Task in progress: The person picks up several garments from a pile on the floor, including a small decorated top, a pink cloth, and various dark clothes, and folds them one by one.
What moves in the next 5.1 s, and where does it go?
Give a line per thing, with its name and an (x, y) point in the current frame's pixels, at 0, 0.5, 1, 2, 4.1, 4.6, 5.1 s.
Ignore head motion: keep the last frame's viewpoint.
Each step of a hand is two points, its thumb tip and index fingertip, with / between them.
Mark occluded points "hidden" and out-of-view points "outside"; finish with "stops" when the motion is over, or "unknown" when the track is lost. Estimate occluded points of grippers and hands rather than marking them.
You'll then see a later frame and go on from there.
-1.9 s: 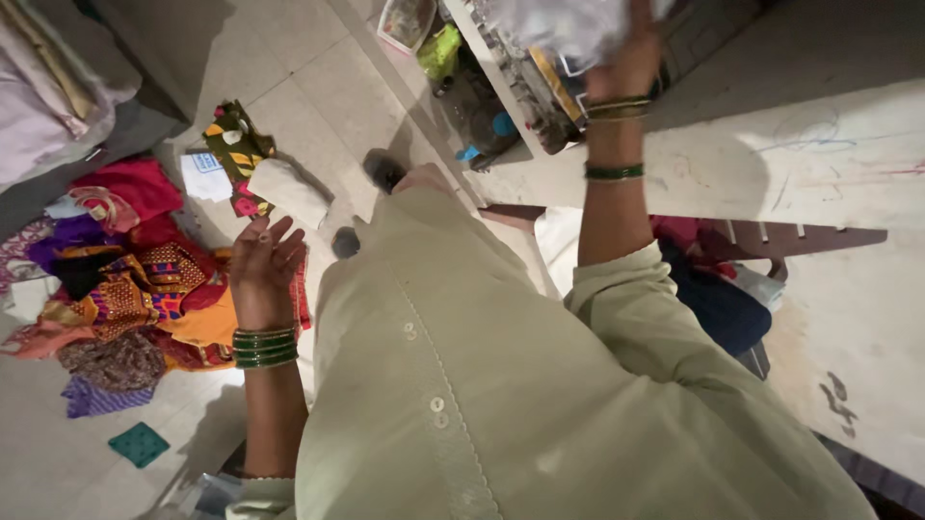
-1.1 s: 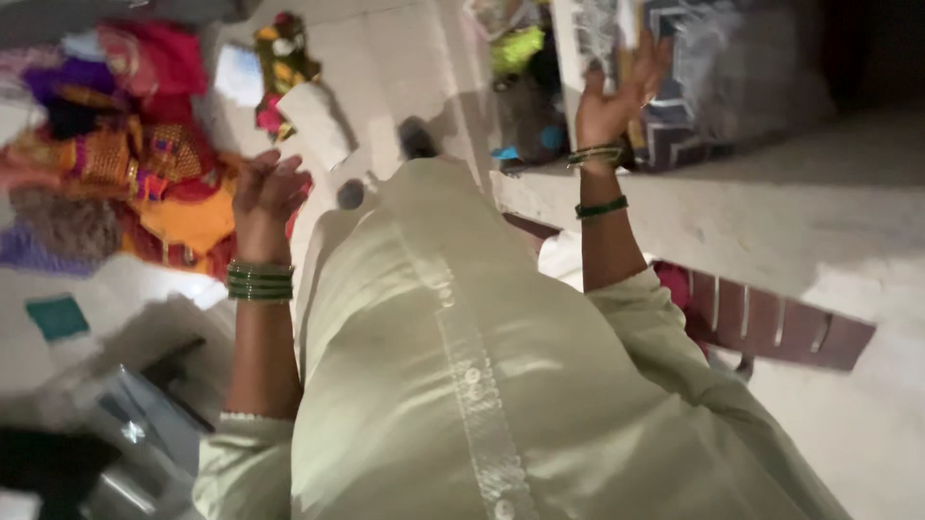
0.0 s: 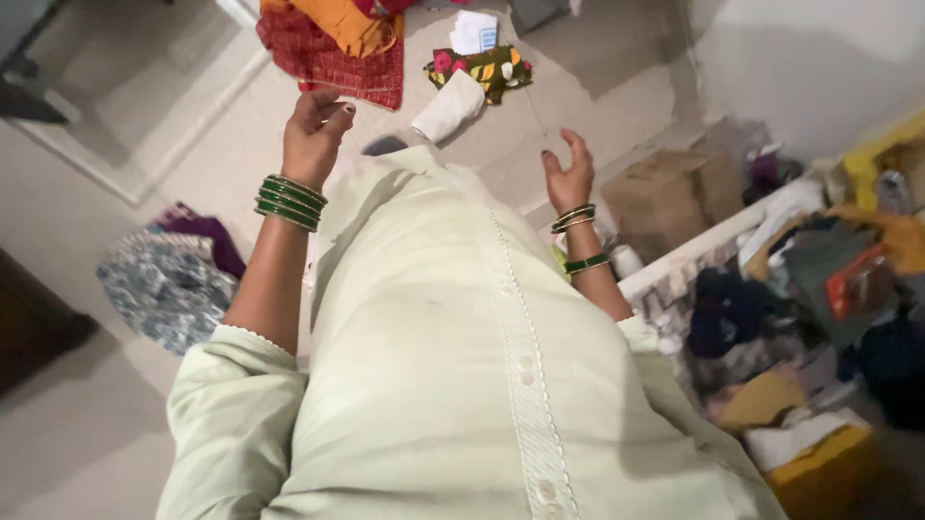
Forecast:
left hand: (348, 113)/(338, 94) (366, 168)/(353, 158) (321, 142)/(310, 135) (283, 78)/(276, 73) (298, 80)/(295, 76) (262, 25)/outside outside
right hand: (548, 153)/(566, 130) (545, 154)/(555, 130) (502, 140)/(508, 113) (440, 115)/(443, 90) outside outside outside

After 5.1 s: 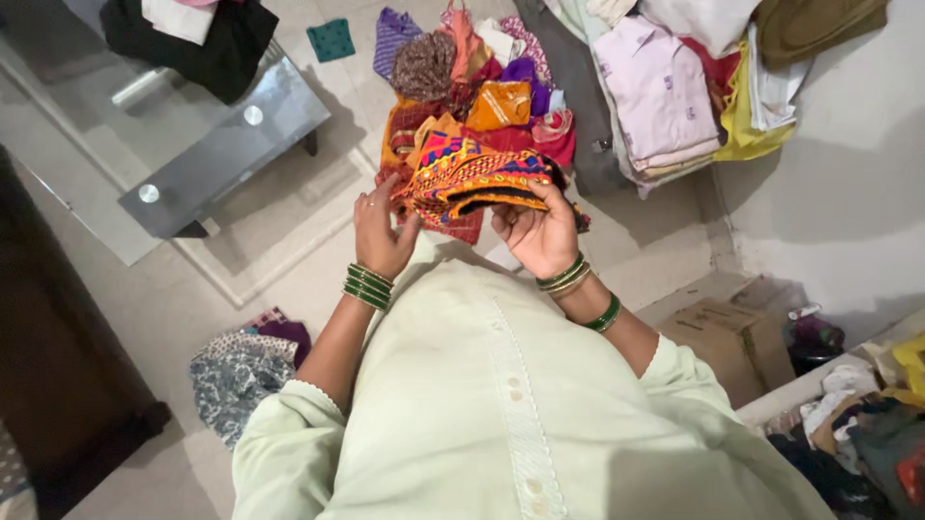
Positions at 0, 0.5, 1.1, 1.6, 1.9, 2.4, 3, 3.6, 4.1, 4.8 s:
orange embroidered top: (474, 176) (452, 179) (415, 184) (430, 176) (454, 125) (332, 157) (399, 137) (576, 235) (680, 337) (725, 410)
left hand: (415, 216)/(397, 179) (374, 183)/(381, 162) (415, 178)/(423, 151) unknown
right hand: (537, 182)/(511, 182) (546, 185)/(515, 190) (467, 219)/(483, 155) (455, 167)/(444, 153) (477, 112)/(471, 97) (370, 256)/(318, 217) (443, 159)/(445, 140) (589, 280)/(601, 241) (651, 384)/(701, 339) (721, 435)/(764, 423)

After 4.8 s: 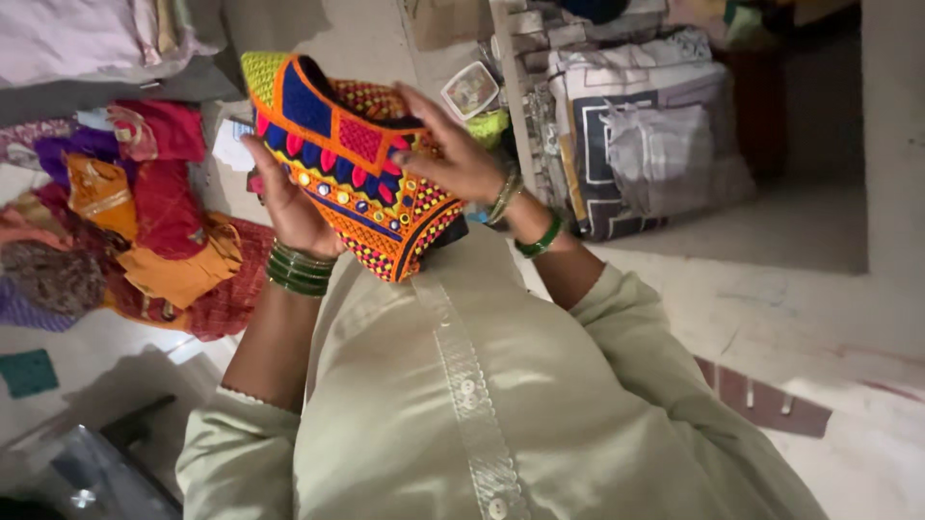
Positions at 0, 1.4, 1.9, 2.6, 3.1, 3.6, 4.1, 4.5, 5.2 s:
orange embroidered top: (354, 162) (279, 153) (332, 162) (346, 41) outside outside outside outside outside
left hand: (244, 142)/(318, 99) (317, 184)/(335, 146) (235, 168)/(258, 160) (211, 105)/(231, 101) outside outside outside outside (202, 123)/(202, 136)
right hand: (397, 163)/(400, 89) (398, 197)/(389, 171) (419, 185)/(413, 163) (435, 96)/(417, 84) outside unknown

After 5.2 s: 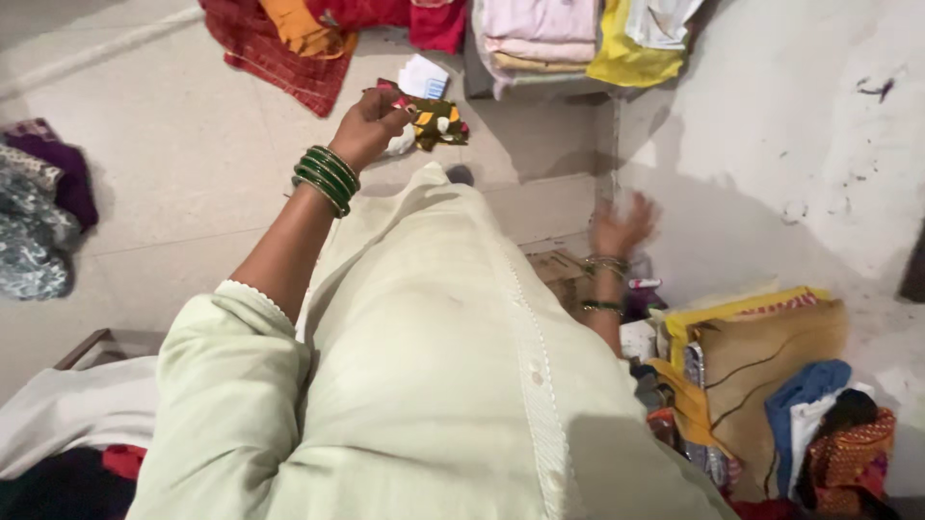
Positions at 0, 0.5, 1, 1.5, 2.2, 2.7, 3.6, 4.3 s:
left hand: (411, 111)/(403, 100) (224, 163)/(220, 154) (170, 166)/(163, 152) (65, 213)/(65, 200) outside outside outside outside
right hand: (606, 202)/(639, 193) (419, 192)/(432, 163) (366, 185)/(375, 154) (302, 154)/(301, 121) outside outside outside outside

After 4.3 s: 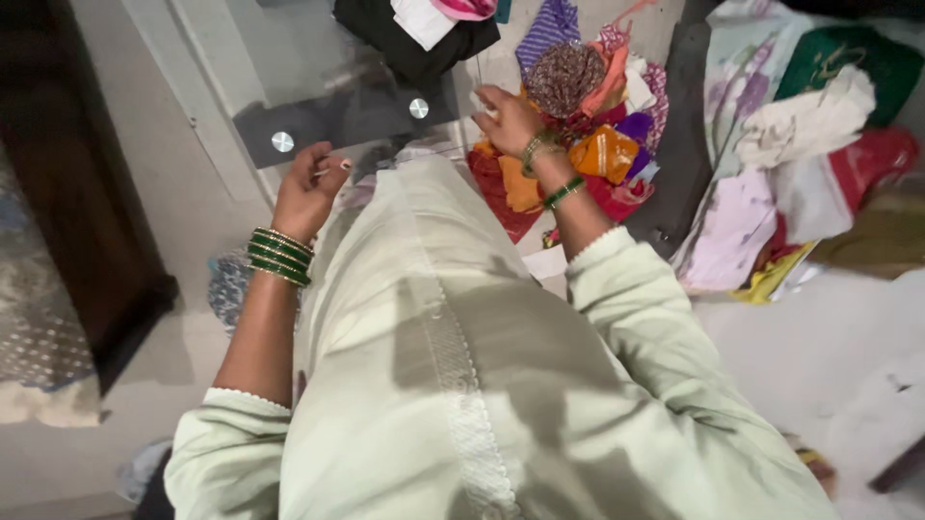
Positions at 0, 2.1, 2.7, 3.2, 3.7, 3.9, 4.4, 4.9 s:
pink garment with pale trim: (465, 9) hidden (332, 111) (342, 204) (326, 124) (352, 115) (388, 149) (383, 230)
white folded cloth: (422, 22) (422, 22) (422, 22) (422, 22) (420, 32) (432, 52) (543, 156) (522, 259)
left hand: (346, 166)/(331, 146) (390, 166)/(371, 143) (350, 115)/(323, 93) (338, 221)/(331, 258) (330, 205)/(336, 217) (329, 179)/(336, 195) (354, 158)/(352, 172) (347, 216)/(348, 205)
right hand: (477, 115)/(479, 88) outside (459, 82)/(408, 99) (450, 36)/(438, 5) (444, 28)/(441, 19) (454, 68)/(454, 50) (549, 169)/(555, 156) (529, 269)/(528, 258)

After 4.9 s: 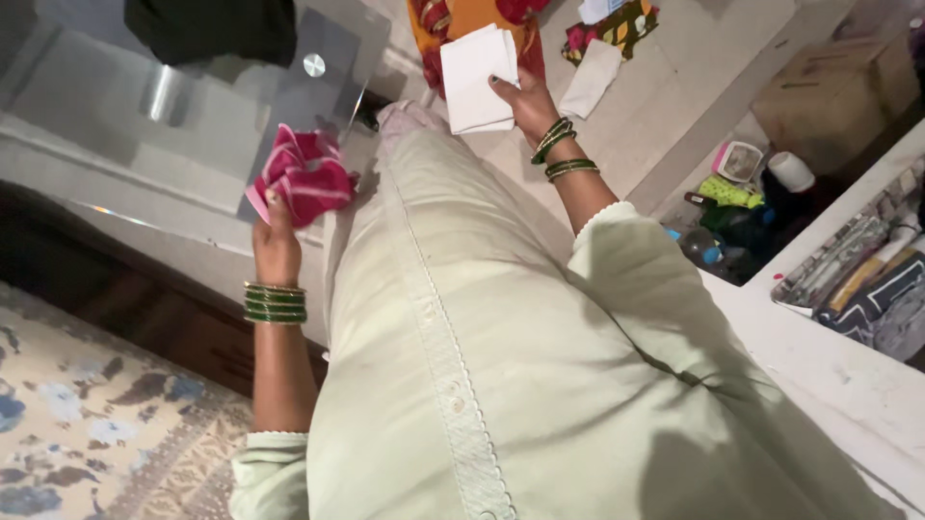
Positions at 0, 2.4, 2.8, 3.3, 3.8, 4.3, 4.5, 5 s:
pink garment with pale trim: (305, 176) outside outside outside (374, 49) (510, 146) (592, 138) (732, 160)
white folded cloth: (480, 81) hidden hidden outside (585, 95) (748, 151) (841, 173) hidden
teal dotted cloth: hidden hidden outside outside (564, 123) (703, 162) (786, 188) (871, 225)
left hand: (271, 193)/(288, 189) outside outside outside (361, 63)/(361, 65) (485, 127)/(460, 156) (593, 123)/(561, 146) (718, 158)/(684, 159)

